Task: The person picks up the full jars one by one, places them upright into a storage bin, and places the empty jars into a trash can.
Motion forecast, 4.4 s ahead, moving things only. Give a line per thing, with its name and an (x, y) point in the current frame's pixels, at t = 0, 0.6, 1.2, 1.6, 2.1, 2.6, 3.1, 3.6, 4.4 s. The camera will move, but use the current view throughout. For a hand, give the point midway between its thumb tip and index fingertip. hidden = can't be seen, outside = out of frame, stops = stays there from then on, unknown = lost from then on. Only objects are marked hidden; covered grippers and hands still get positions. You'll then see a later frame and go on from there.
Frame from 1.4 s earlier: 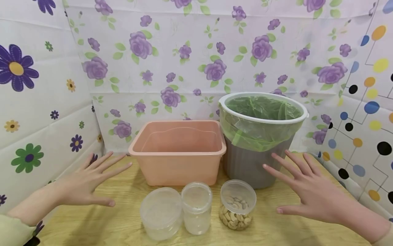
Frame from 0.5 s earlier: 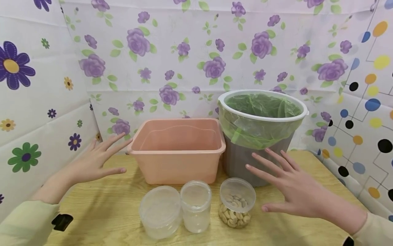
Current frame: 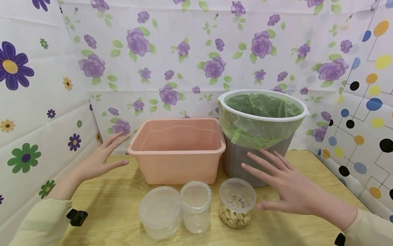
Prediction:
clear jar of cashews: (236, 204) (236, 204) (236, 204) (236, 204) (236, 204) (236, 204) (236, 203) (235, 204) (234, 168)
right hand: (246, 185) (241, 186) (235, 185) (232, 185) (229, 190) (229, 194) (228, 195) (229, 199) (229, 162)

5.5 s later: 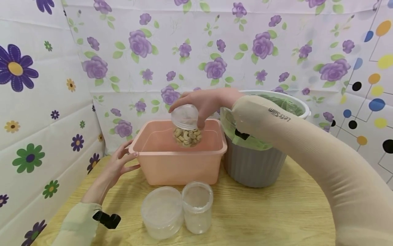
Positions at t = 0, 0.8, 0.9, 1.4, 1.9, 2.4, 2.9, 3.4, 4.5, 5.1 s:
clear jar of cashews: (187, 126) (181, 137) (180, 138) (183, 137) (183, 139) (183, 139) (190, 147) stops
right hand: (184, 119) (177, 131) (177, 133) (180, 132) (180, 136) (180, 136) (178, 135) (180, 134) (190, 110) (236, 102)

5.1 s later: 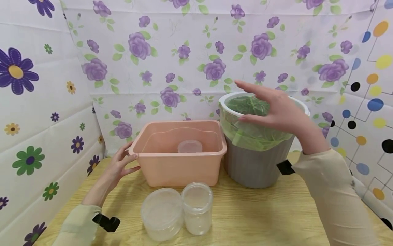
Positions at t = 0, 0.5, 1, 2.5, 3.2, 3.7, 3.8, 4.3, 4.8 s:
left hand: (135, 146) (135, 146) (135, 146) (135, 146) (135, 145) (130, 144) (128, 143) (142, 143) (160, 163)
right hand: (235, 103) (275, 106) (281, 120) stops

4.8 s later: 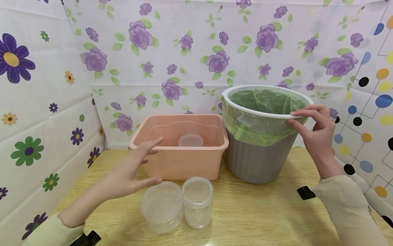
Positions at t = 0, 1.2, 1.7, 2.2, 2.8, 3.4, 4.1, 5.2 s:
wide empty clear jar: (162, 207) (164, 208) (162, 207) (155, 208) (147, 175) (161, 141) (190, 103) (252, 81)
left hand: (161, 158) (168, 203) (165, 204) (157, 199) (154, 169) (167, 135) (194, 99) (253, 80)

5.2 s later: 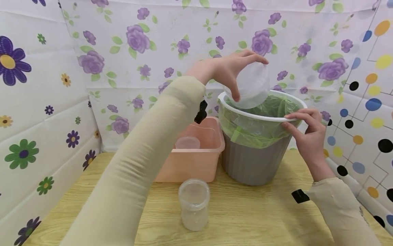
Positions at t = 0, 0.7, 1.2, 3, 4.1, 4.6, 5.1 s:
wide empty clear jar: (247, 84) (250, 92) (249, 92) hidden hidden hidden hidden
left hand: (249, 83) (251, 92) (251, 91) (253, 90) (236, 99) (226, 116) (219, 143)

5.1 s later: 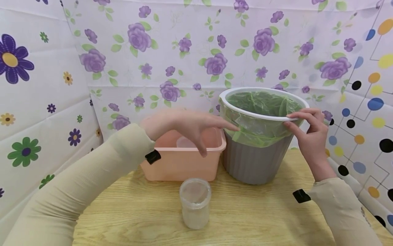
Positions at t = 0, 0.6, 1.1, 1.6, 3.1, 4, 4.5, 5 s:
narrow empty clear jar: (195, 204) (195, 204) (195, 204) (195, 204) (216, 158) (223, 95) (233, 75) (247, 84)
left hand: (220, 142) (208, 180) (200, 198) (198, 199) (220, 149) (224, 88) (233, 67) (248, 77)

